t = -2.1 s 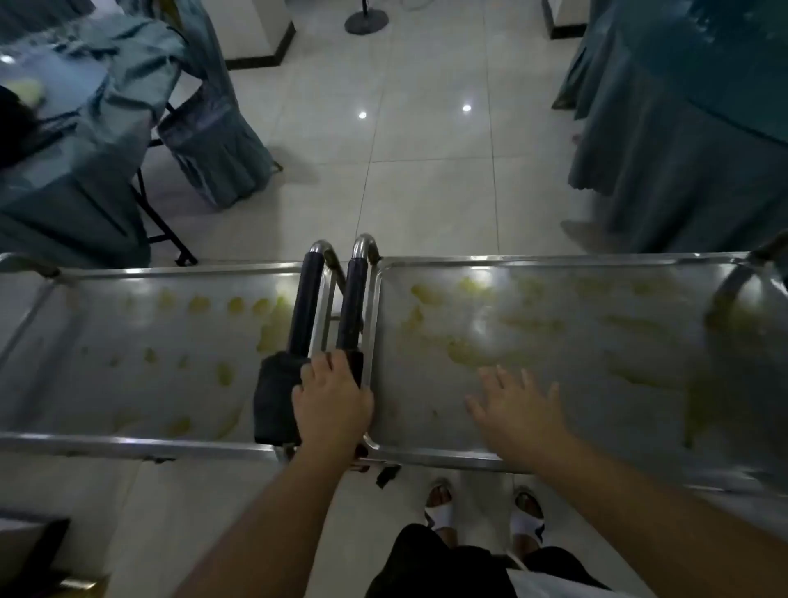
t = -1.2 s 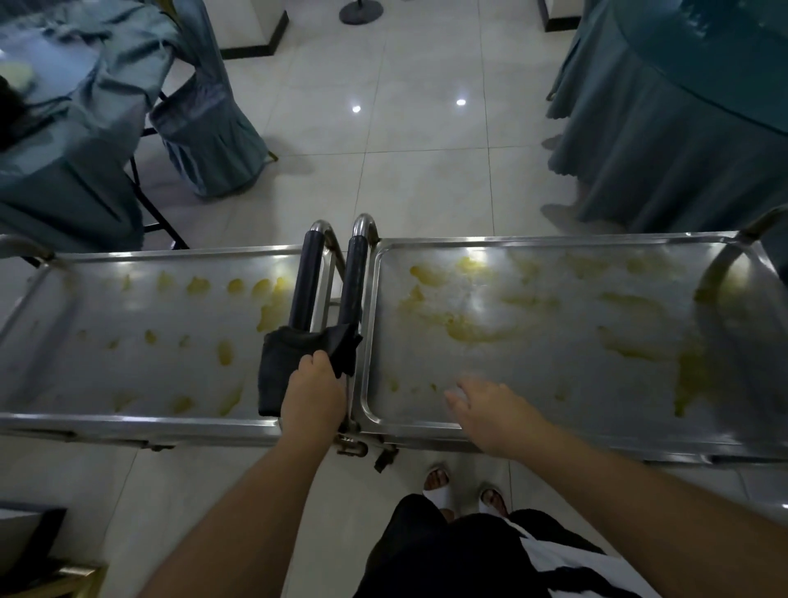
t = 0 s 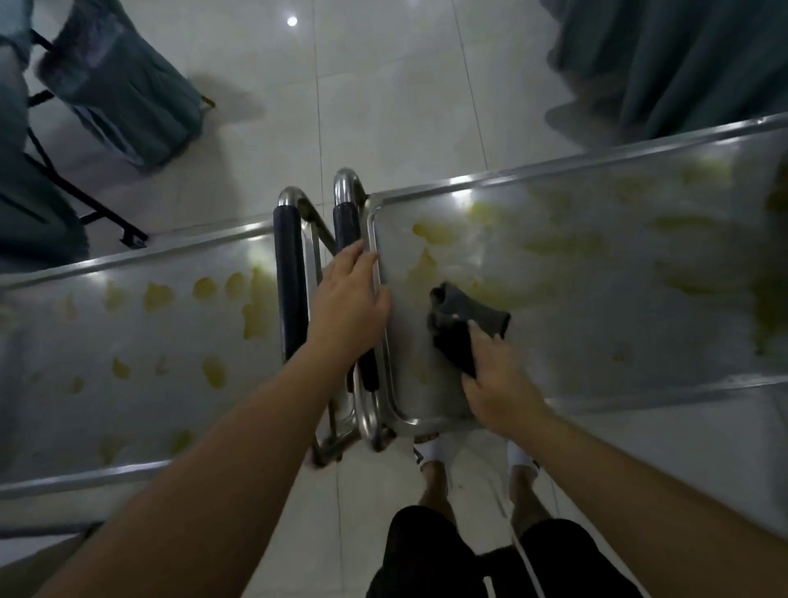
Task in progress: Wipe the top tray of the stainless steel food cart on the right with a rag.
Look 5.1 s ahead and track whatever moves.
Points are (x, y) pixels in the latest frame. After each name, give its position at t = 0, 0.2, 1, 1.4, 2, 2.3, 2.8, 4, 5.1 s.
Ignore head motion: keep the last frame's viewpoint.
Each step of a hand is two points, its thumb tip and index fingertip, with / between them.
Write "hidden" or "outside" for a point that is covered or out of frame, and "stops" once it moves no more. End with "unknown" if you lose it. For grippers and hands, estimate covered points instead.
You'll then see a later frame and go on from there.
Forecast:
dark grey rag: (465, 325) (431, 389) (405, 211) (446, 298) (474, 237) (475, 223) (550, 351) (600, 263) (481, 379)
left hand: (386, 286)/(373, 247) (395, 272)/(378, 226) (387, 257)/(356, 221) (385, 253)/(358, 219) (385, 259)/(359, 221) (390, 254)/(360, 220) stops
right hand: (463, 367)/(452, 315) (426, 446)/(401, 403) (387, 235)/(390, 208) (426, 315)/(428, 280) (455, 255)/(455, 224) (451, 240)/(454, 208) (539, 373)/(531, 334) (585, 286)/(578, 251) (455, 399)/(457, 356)

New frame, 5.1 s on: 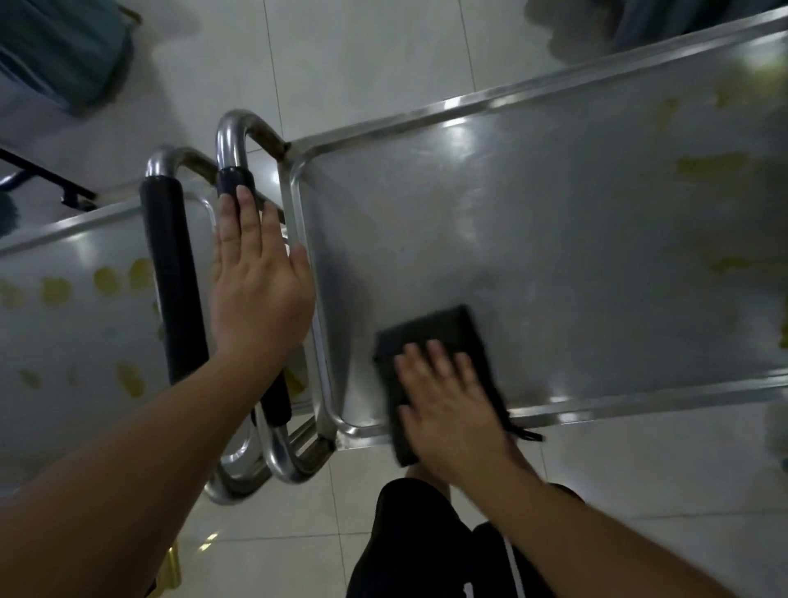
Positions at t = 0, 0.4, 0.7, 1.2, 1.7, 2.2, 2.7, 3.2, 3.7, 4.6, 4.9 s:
dark grey rag: (437, 380) (482, 346) (605, 256) (404, 273) (438, 199) (541, 123) (331, 190) (489, 356) (604, 351) outside (689, 248)
left hand: (295, 241)/(258, 199) (294, 241)/(258, 199) (294, 240)/(255, 197) (294, 241)/(257, 199) (291, 243)/(255, 199) (292, 247)/(259, 200) (288, 246)/(251, 198) (303, 268)/(299, 203) (488, 340)/(474, 286) (550, 252)/(520, 215) (545, 255)/(516, 216)
right hand: (406, 404)/(408, 353) (451, 368)/(450, 318) (555, 253)/(601, 223) (384, 302)/(375, 257) (398, 207)/(427, 164) (503, 144)/(528, 95) (301, 223)/(304, 181) (462, 386)/(459, 338) (573, 380)/(570, 327) outside (640, 269)/(662, 218)

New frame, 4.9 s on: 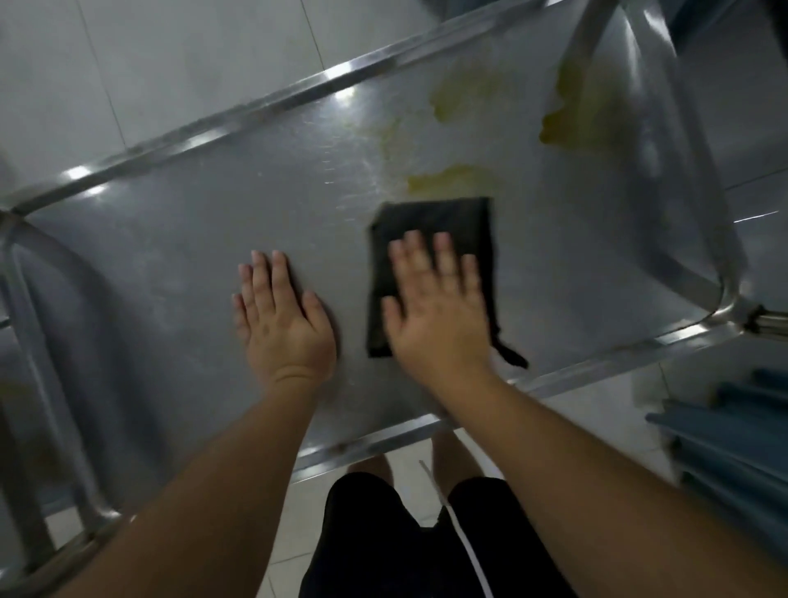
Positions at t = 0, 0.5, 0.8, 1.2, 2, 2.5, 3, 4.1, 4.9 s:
dark grey rag: (431, 271) (640, 127) (423, 157) (436, 84) (378, 98) (615, 134) (618, 248) (534, 287) (469, 336)
right hand: (390, 298)/(403, 243) (587, 151)/(614, 96) (379, 172)/(414, 121) (421, 130)/(403, 72) (371, 147)/(345, 90) (576, 169)/(591, 110) (591, 276)/(596, 221) (510, 316)/(509, 263) (446, 372)/(446, 316)

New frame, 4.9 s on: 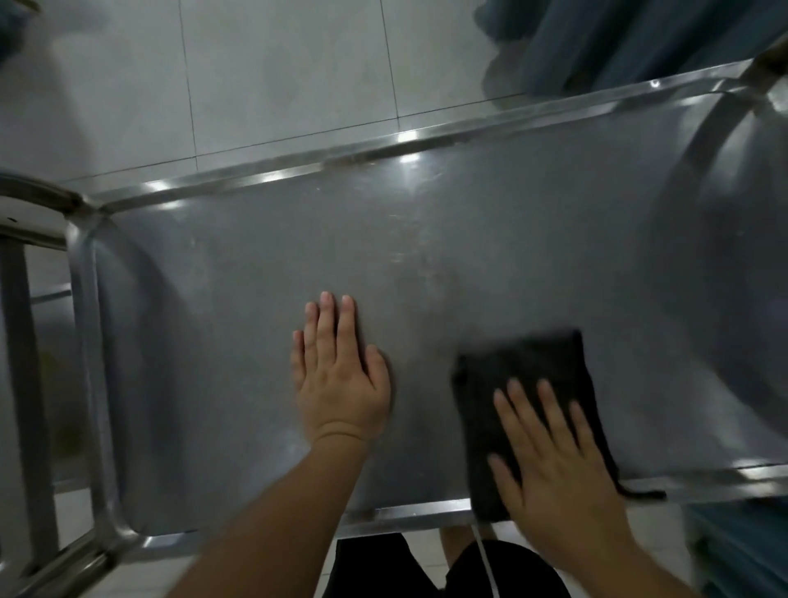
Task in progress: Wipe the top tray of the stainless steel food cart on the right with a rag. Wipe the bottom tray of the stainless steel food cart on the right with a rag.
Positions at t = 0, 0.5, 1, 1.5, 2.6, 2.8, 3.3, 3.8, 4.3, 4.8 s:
dark grey rag: (529, 419) (432, 185) (465, 404) outside (395, 526) (375, 582) outside outside (310, 569) (255, 452)
left hand: (364, 345)/(335, 299) (365, 344)/(335, 296) (364, 344)/(336, 296) (366, 344)/(337, 297) (307, 552)/(312, 502) outside/(281, 567) outside outside (220, 591)/(217, 560) (213, 473)/(202, 467)
right hand: (498, 453)/(506, 391) (403, 225)/(409, 168) (442, 447)/(438, 387) (750, 415)/outside (394, 576)/(388, 543) outside outside outside (302, 570)/(319, 565) (259, 465)/(269, 446)

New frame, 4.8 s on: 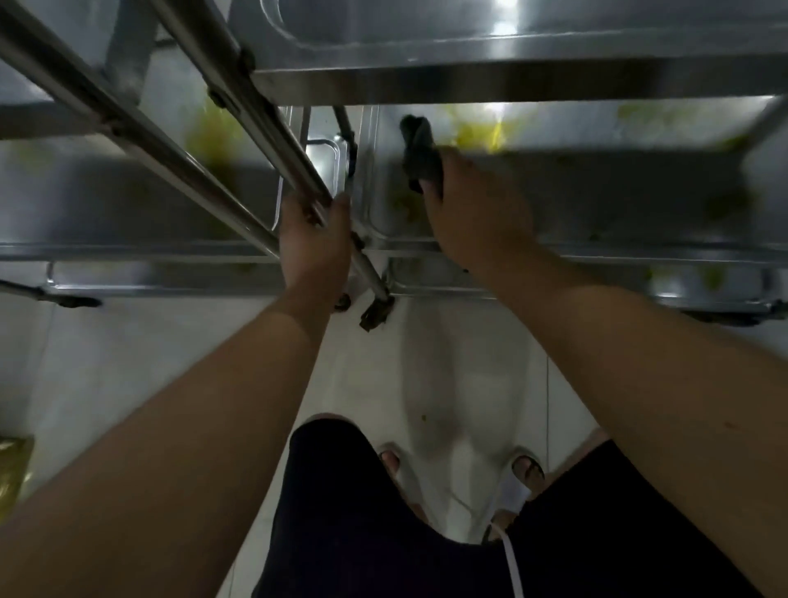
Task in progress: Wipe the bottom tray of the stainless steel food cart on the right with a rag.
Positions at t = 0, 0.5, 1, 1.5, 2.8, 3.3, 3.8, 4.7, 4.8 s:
dark grey rag: (421, 158) (392, 208) (600, 203) (402, 194) (426, 181) (389, 139) (469, 207) (621, 200) (678, 196)
left hand: (340, 195)/(321, 195) (341, 192)/(343, 206) (342, 194)/(337, 205) (339, 189)/(334, 205) (336, 191)/(334, 215) (339, 188)/(340, 212) (335, 191)/(333, 208) (571, 225)/(564, 205) (600, 208)/(588, 184)
right hand: (425, 177)/(437, 165) (362, 219)/(363, 195) (567, 205)/(591, 173) (370, 217)/(375, 175) (406, 205)/(402, 162) (352, 151)/(358, 116) (446, 228)/(446, 186) (591, 218)/(608, 169) (648, 217)/(664, 166)

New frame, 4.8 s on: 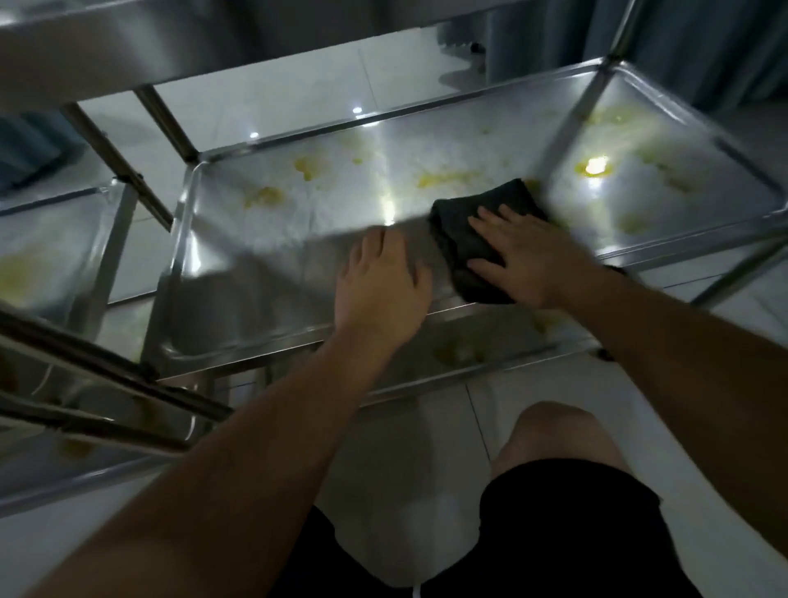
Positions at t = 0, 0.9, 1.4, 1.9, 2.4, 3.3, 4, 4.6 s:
dark grey rag: (490, 234) (683, 195) (486, 208) (698, 155) (576, 161) (539, 251) (493, 269) (455, 275)
left hand: (417, 262)/(400, 244) (439, 269)/(418, 239) (440, 269)/(418, 240) (441, 270)/(418, 237) (442, 271)/(418, 237) (441, 272)/(419, 238) (430, 253)/(419, 237) (400, 318)/(386, 287)
right hand: (467, 259)/(471, 214) (663, 207)/(668, 175) (463, 225)/(461, 190) (661, 156)/(693, 136) (554, 176)/(557, 142) (537, 282)/(533, 237) (457, 320)/(482, 253) (470, 312)/(449, 299)

